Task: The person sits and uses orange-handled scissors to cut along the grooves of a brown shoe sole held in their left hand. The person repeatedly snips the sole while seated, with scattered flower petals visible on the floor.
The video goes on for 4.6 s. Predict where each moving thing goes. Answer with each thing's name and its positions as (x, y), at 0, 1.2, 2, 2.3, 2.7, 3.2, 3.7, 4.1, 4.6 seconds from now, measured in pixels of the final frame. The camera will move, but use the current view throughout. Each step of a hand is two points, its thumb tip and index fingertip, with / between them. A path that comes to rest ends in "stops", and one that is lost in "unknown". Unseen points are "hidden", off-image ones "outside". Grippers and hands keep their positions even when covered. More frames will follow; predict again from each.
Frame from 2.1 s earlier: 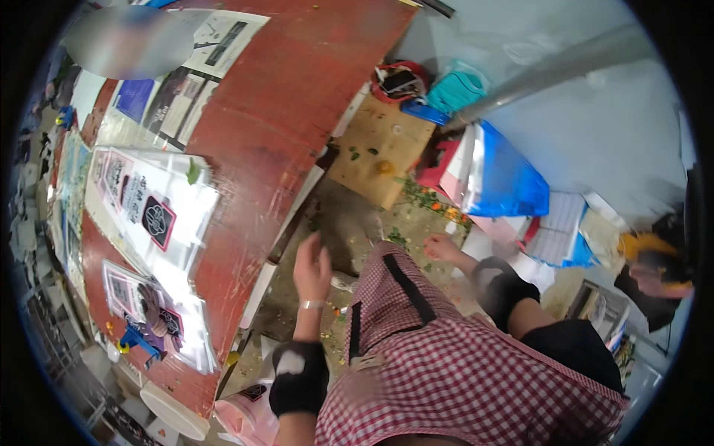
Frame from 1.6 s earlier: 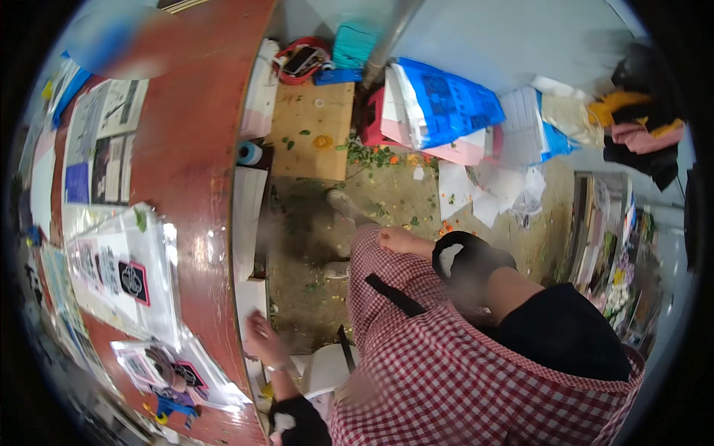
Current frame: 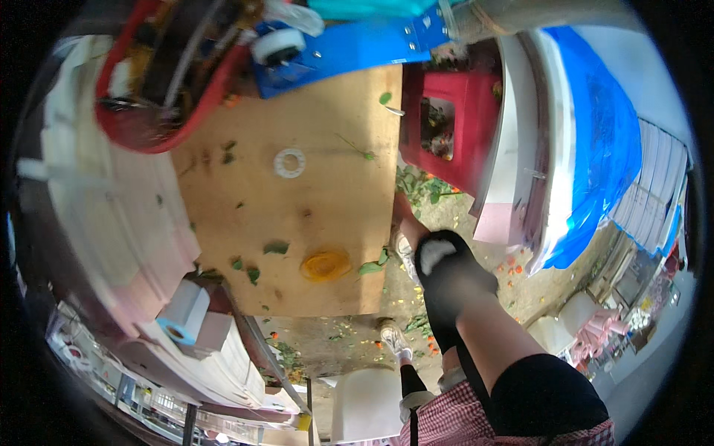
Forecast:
right hand: (381, 198)/(381, 201) (220, 116)/(230, 97) (483, 404)/(476, 389) (472, 421)/(469, 403) outside (520, 435)/(524, 424) outside/(476, 445) outside outside

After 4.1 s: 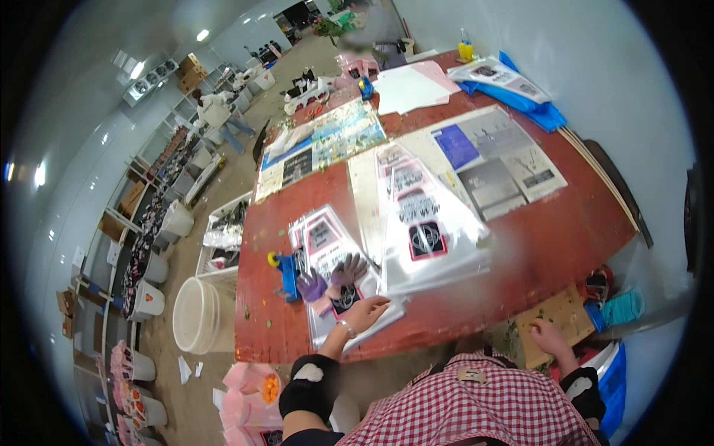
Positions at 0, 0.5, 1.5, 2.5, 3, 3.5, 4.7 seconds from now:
orange-handled scissors: (317, 110) (317, 110) (317, 110) (317, 110) (317, 110) (317, 110) (425, 350)
left hand: (386, 307)/(387, 302) (325, 188)/(324, 185) (340, 174)/(332, 175) (346, 176)/(334, 177) (313, 163)/(311, 165) (365, 159)/(363, 158) (503, 325)/(513, 323)
right hand: (534, 330)/(533, 326) (454, 245)/(455, 229) (453, 246)/(457, 226) (451, 243)/(456, 225) (454, 243)/(458, 225) (455, 243)/(458, 224) (495, 318)/(487, 327)

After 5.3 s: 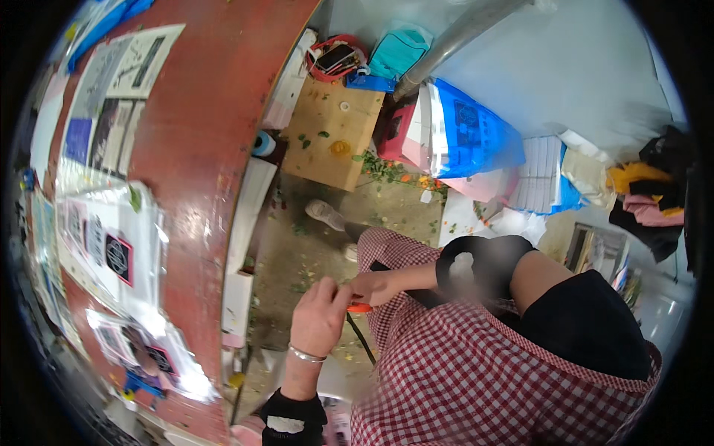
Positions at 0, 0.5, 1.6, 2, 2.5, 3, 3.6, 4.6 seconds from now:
orange-handled scissors: (353, 306) (414, 223) (447, 197) (416, 204) (389, 196) (410, 148) (413, 158) (426, 177)
brown shoe with grooved sole: hidden hidden (371, 173) (411, 219) (399, 223) (427, 187) (434, 186) (436, 197)
left hand: (339, 305)/(345, 291) (413, 237)/(416, 229) (377, 174)/(377, 172) (435, 244)/(431, 234) (379, 257)/(374, 235) (426, 213)/(402, 202) (438, 208)/(414, 203) (441, 214)/(419, 217)
right hand: (353, 306)/(356, 307) (413, 223)/(421, 235) (441, 173)/(435, 181) (411, 200)/(410, 212) (400, 216)/(387, 214) (431, 157)/(422, 148) (439, 162)/(427, 150) (439, 183)/(437, 167)

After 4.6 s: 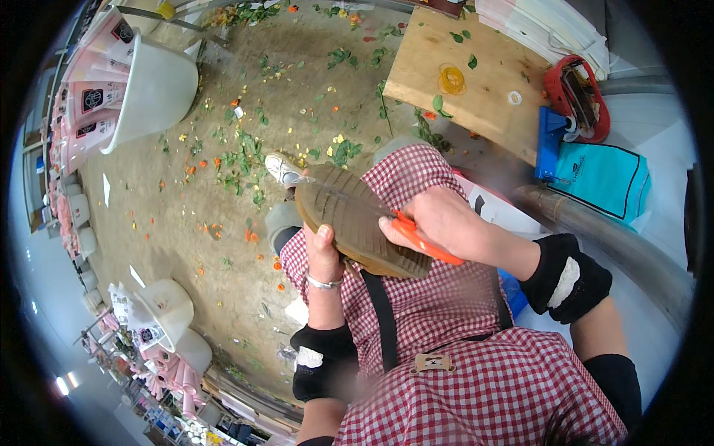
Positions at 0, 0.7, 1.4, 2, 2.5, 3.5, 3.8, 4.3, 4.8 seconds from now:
orange-handled scissors: (399, 222) (401, 218) (400, 219) (392, 218) (394, 197) (427, 228) (462, 201) (428, 228) (426, 237)
brown shoe with grooved sole: (358, 222) (357, 229) (357, 232) (352, 227) (350, 240) (348, 270) (362, 281) (373, 280) (373, 281)
left hand: (319, 226)/(323, 191) (310, 231)/(321, 199) (304, 238)/(322, 199) (306, 230)/(316, 200) (299, 243)/(313, 206) (284, 264)/(323, 198) (319, 276)/(355, 227) (318, 263)/(359, 220) (319, 261)/(357, 218)
right hand: (387, 227)/(422, 228) (409, 226)/(432, 216) (400, 243)/(431, 207) (400, 228)/(424, 217) (385, 214)/(427, 207) (436, 198)/(451, 261) (468, 210)/(467, 240) (437, 257)/(452, 208) (437, 265)/(448, 218)

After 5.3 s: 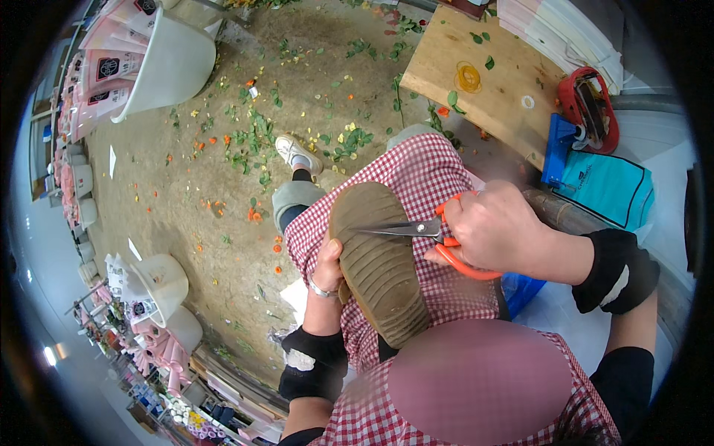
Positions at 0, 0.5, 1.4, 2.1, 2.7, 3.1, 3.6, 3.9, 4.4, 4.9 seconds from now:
orange-handled scissors: (436, 231) (439, 230) (435, 240) (440, 239) (442, 233) (445, 234) (448, 231) (445, 231) (422, 249) (419, 244)
brown shoe with grooved sole: (377, 263) (376, 263) (376, 264) (374, 266) (375, 269) (379, 269) (376, 269) (376, 268) (364, 255) (365, 244)
left hand: (330, 238)/(355, 199) (331, 233)/(355, 210) (335, 238)/(353, 207) (319, 247)/(345, 213) (318, 258)/(349, 214) (328, 260)/(358, 208) (320, 257)/(354, 215) (326, 253)/(355, 213) (326, 260)/(319, 210) (324, 253)/(319, 212)
right hand: (437, 260)/(472, 225) (417, 247)/(453, 236) (436, 269)/(475, 243) (436, 272)/(472, 247) (444, 261)/(488, 229) (448, 256)/(476, 233) (452, 257)/(487, 227) (445, 258)/(480, 226) (422, 279)/(462, 254) (412, 265)/(450, 249)

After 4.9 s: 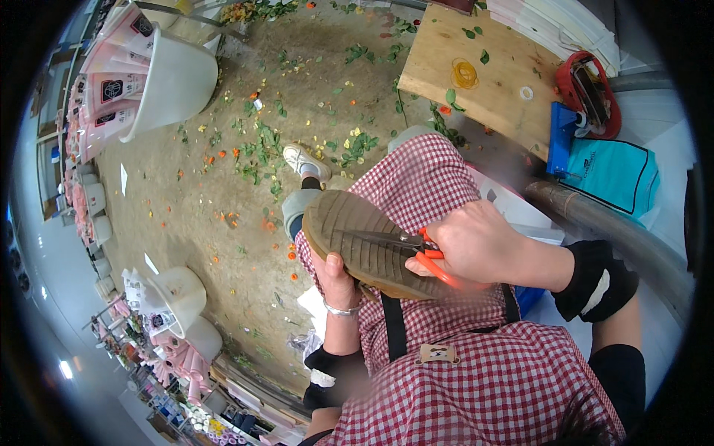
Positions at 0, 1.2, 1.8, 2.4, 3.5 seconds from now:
orange-handled scissors: (421, 244) (429, 230) (426, 235) (432, 232) (442, 243)
brown shoe with grooved sole: (370, 246) (378, 253) (382, 253) (386, 253) (393, 256)
right hand: (413, 265)/(452, 247) (429, 255)/(461, 226) (431, 252)/(461, 231) (431, 255)/(464, 230) (451, 260)/(476, 232)

